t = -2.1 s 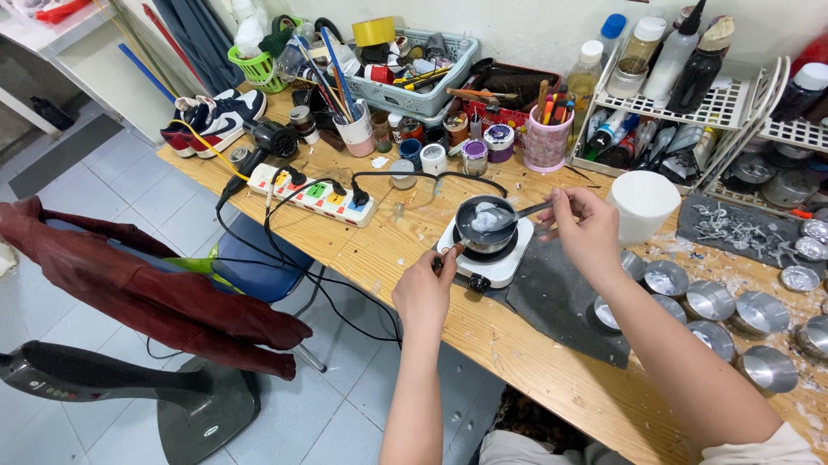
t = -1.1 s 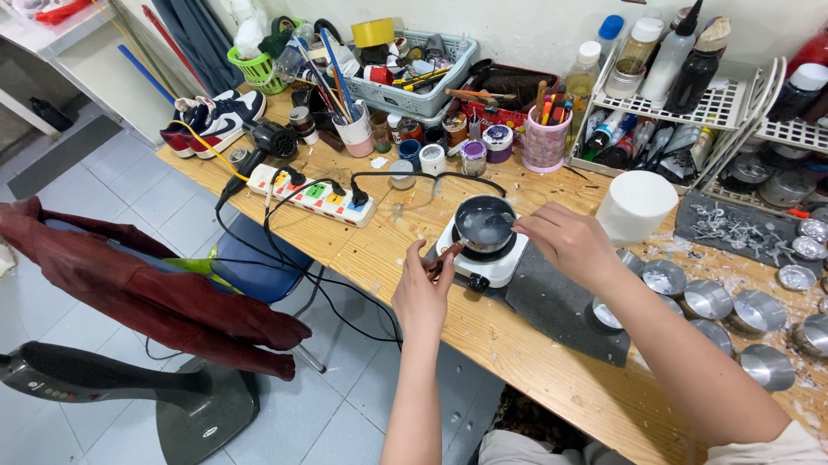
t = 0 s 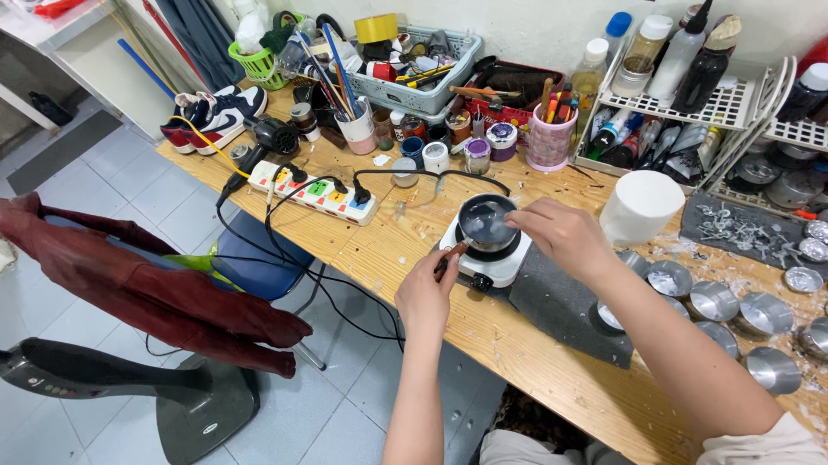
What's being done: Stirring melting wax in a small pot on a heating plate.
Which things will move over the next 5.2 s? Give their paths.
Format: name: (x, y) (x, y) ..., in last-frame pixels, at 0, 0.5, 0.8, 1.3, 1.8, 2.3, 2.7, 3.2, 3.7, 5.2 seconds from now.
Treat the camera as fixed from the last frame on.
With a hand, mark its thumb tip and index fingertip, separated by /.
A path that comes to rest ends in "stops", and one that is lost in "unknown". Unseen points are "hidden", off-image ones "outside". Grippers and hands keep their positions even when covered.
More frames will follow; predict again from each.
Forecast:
metal spoon: (499, 221) (494, 229) (507, 226) (508, 218) (513, 215) (516, 221) (514, 228) (512, 224) (514, 222) (517, 217)
left hand: (456, 258)/(445, 254) (458, 259)/(445, 256) (458, 258)/(445, 259) (459, 260)/(446, 261) (446, 259)/(430, 255) (469, 294)/(449, 288) (481, 291)/(464, 281) stops
right hand: (519, 230)/(510, 218) (512, 239)/(502, 226) (522, 237)/(517, 226) (521, 230)/(517, 220) (528, 224)/(525, 212) (529, 231)/(527, 222) (533, 237)/(529, 230) (537, 237)/(531, 227) stops

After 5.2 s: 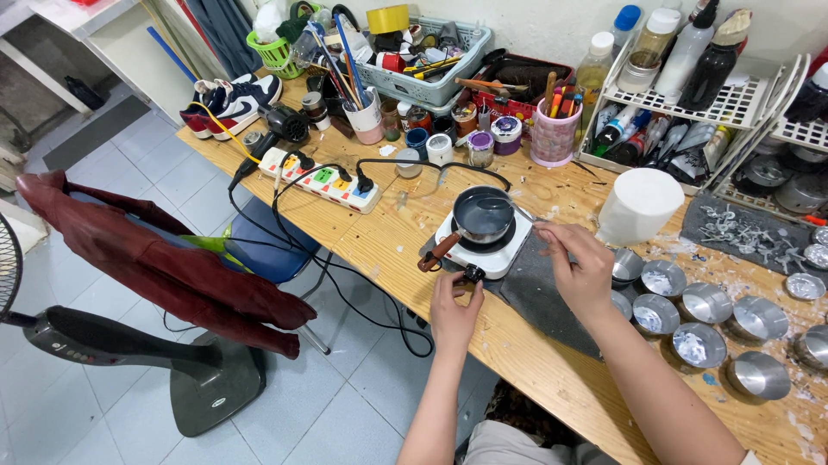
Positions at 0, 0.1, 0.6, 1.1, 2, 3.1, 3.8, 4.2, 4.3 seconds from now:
left hand: (482, 286)/(463, 275) (481, 285)/(462, 275) (482, 286)/(462, 273) (482, 284)/(463, 275) (482, 285)/(463, 275) (482, 283)/(465, 278) (482, 285)/(463, 278) (445, 262)/(424, 252) (438, 253)/(435, 255)
right hand: (546, 232)/(539, 222) (546, 232)/(538, 222) (545, 233)/(540, 222) (546, 234)/(539, 222) (548, 233)/(541, 222) (550, 232)/(544, 221) (554, 230)/(547, 221) (532, 223)/(528, 214) (519, 223)/(518, 214)

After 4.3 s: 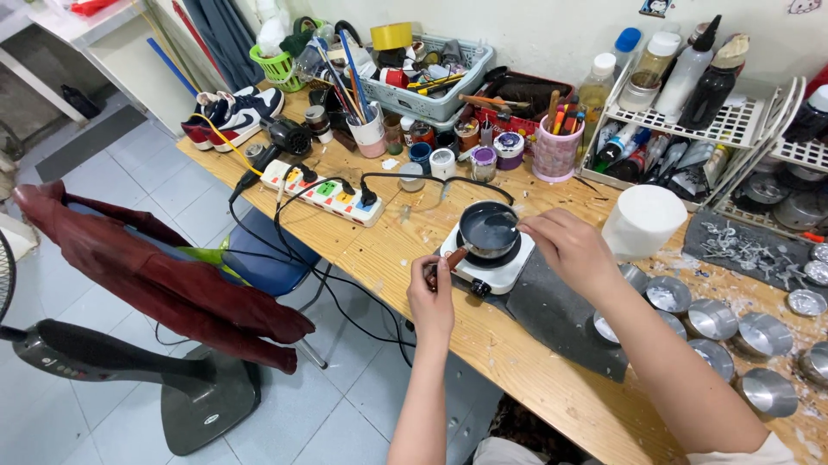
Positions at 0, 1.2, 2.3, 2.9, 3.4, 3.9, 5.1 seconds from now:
right hand: (526, 232)/(525, 223) (518, 222)/(518, 209) (543, 211)/(540, 205) (550, 211)/(540, 219) (559, 200)/(549, 205) (522, 224)/(524, 220) (525, 225)/(526, 220)

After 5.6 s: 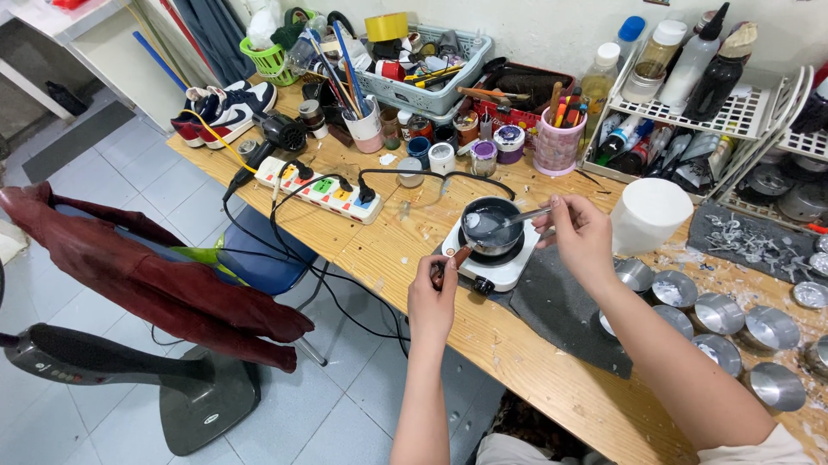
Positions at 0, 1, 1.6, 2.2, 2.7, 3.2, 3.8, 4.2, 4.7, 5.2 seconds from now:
metal spoon: (516, 220) (517, 217) (516, 223) (516, 220) (519, 228) (515, 228) (509, 234) (507, 238) (506, 239) (521, 231)
right hand: (555, 199)/(543, 206) (549, 204)/(540, 204) (523, 230)/(527, 224) (526, 228)/(530, 220) (524, 225)/(526, 221) (539, 219)/(532, 220) (524, 236)/(523, 232) (518, 241)/(520, 236) (519, 249)/(518, 241) (556, 223)/(547, 224)

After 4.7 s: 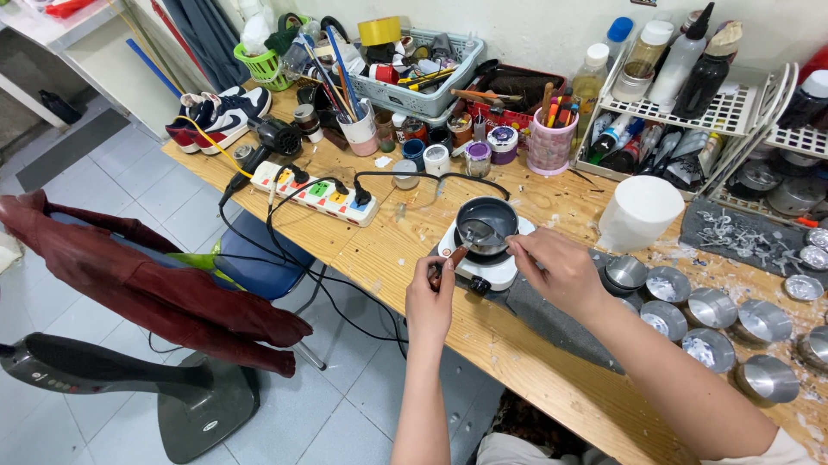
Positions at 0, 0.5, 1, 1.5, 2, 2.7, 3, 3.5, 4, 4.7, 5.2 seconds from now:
metal spoon: (502, 238) (516, 230) (751, 182) (778, 225) (703, 183) (512, 220) (520, 220) (520, 203) (508, 220) (514, 218) (516, 216)
right hand: (514, 247)/(514, 240) (551, 222)/(542, 223) outside/(822, 186) (805, 217)/(796, 217) (808, 194)/(777, 201) (522, 232)/(525, 223) (529, 220)/(533, 214) (540, 207)/(542, 204) (522, 232)/(518, 219) (547, 196)/(539, 203) (556, 191)/(546, 198)

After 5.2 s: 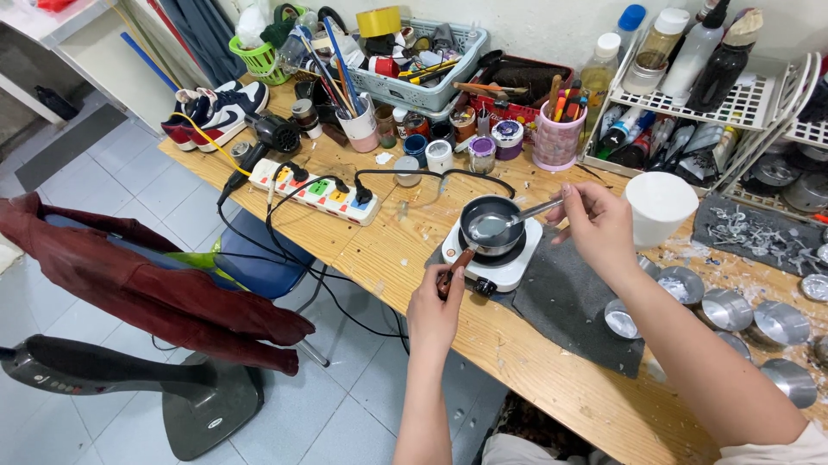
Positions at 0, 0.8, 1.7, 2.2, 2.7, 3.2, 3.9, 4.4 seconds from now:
metal spoon: (523, 216) (515, 230) (519, 235) (522, 232) (523, 230) (523, 233) outside (799, 225)
right hand: (565, 190)/(554, 196) (544, 228)/(539, 224) (550, 238)/(542, 232) (570, 213)/(557, 219) (563, 224)/(553, 225) (563, 229)/(553, 228) outside outside/(816, 230)

